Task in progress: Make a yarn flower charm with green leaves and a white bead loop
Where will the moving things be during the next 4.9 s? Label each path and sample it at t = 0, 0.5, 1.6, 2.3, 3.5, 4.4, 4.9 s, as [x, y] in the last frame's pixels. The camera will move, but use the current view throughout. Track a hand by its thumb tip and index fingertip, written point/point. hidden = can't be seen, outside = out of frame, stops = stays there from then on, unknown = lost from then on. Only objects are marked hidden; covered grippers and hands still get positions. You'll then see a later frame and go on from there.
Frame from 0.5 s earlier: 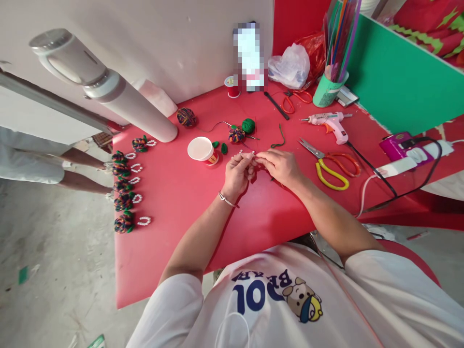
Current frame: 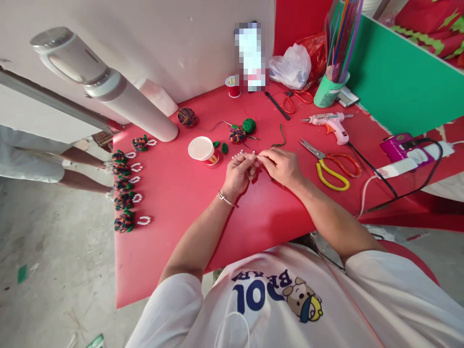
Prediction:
thin red thread: [257, 159] [257, 159] [256, 159] [255, 164] [266, 167] [263, 163] [253, 161]
small white bead: [255, 157] [254, 157] [254, 156] hidden [256, 167] stops
right hand: [259, 156]/[256, 157] [257, 157]/[255, 158] [257, 159]/[253, 158] [260, 167]/[259, 169] [266, 149]/[262, 149] [239, 68]/[242, 76] [256, 143]/[253, 143]

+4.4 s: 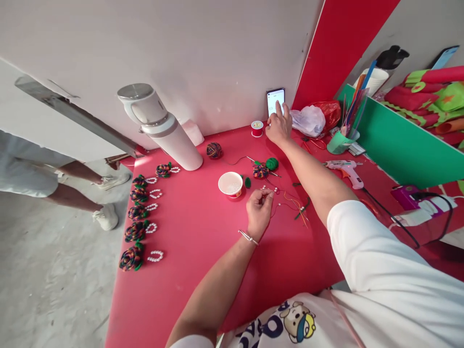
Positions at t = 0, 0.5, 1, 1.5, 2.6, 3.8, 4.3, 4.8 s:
thin red thread: [289, 202] [279, 199] [282, 202] [280, 205] [282, 202] [278, 197] stops
left hand: [272, 193]/[272, 193] [271, 191]/[268, 191] [271, 191]/[268, 191] [274, 203]/[276, 203] [270, 201]/[273, 204] [259, 199]/[259, 197] [269, 195]/[267, 194] [271, 195]/[266, 196]
right hand: [266, 117]/[268, 123] [282, 182]/[278, 182] [283, 189]/[279, 190] [276, 205]/[276, 201] [282, 200]/[283, 201] [277, 194]/[279, 198] [277, 193]/[279, 198] [279, 199]/[274, 200]

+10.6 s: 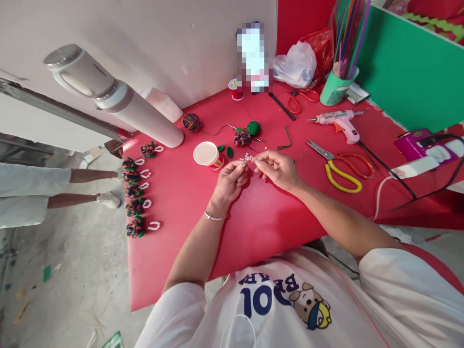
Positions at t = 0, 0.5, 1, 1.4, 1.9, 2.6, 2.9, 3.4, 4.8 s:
thin red thread: [253, 163] [252, 164] [251, 167] [253, 172] [250, 169] [263, 150] [268, 146] [264, 152] [262, 155]
small white bead: [245, 164] [244, 165] [246, 166] [250, 169] hidden hidden hidden [257, 160] [255, 159]
left hand: [245, 167]/[243, 165] [246, 164]/[243, 165] [247, 166]/[244, 166] [252, 168]/[248, 174] [255, 169]/[251, 178] [255, 151]/[258, 151] [262, 147]/[266, 148] [263, 156]/[256, 159] [261, 155]/[257, 157]
right hand: [253, 161]/[254, 164] [252, 164]/[254, 166] [250, 167]/[253, 170] [254, 173]/[256, 176] [254, 177]/[243, 170] [264, 151]/[264, 159] [267, 143]/[268, 150] [264, 145]/[264, 152] [263, 150]/[266, 158]

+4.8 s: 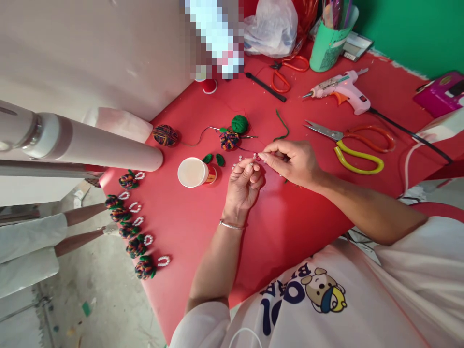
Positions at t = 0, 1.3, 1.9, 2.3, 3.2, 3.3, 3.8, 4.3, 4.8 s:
thin red thread: [259, 158] [258, 164] [256, 165] [257, 167] [264, 162] [271, 160] [268, 161] [260, 165] [260, 166]
small white bead: [252, 163] [253, 163] [252, 163] [253, 165] [261, 165] hidden hidden hidden hidden
small white bead: hidden hidden hidden hidden hidden hidden [280, 175] [250, 163] [250, 164]
left hand: [257, 157]/[253, 161] [253, 154]/[254, 161] [253, 155]/[256, 169] [253, 162]/[255, 174] [263, 165]/[262, 165] [280, 172]/[275, 170] [278, 171]/[277, 173] [252, 160]/[249, 160] [253, 166]/[247, 162]
right hand: [258, 154]/[263, 159] [258, 165]/[261, 168] [254, 167]/[258, 166] [257, 167]/[259, 169] [259, 157]/[264, 160] [262, 148]/[265, 153] [260, 152]/[264, 155] [258, 165]/[266, 167] [260, 168]/[266, 168]

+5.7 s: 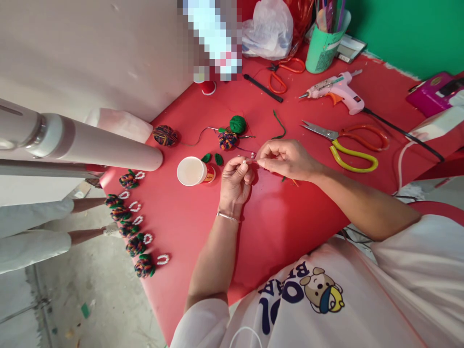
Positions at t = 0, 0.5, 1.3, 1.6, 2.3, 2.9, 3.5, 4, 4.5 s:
left hand: [248, 164]/[243, 160] [247, 164]/[242, 160] [247, 165]/[243, 161] [248, 163]/[242, 161] [248, 158]/[242, 162] [247, 159]/[243, 162] [246, 159]/[243, 161] [249, 162]/[245, 163] [255, 166]/[252, 168]

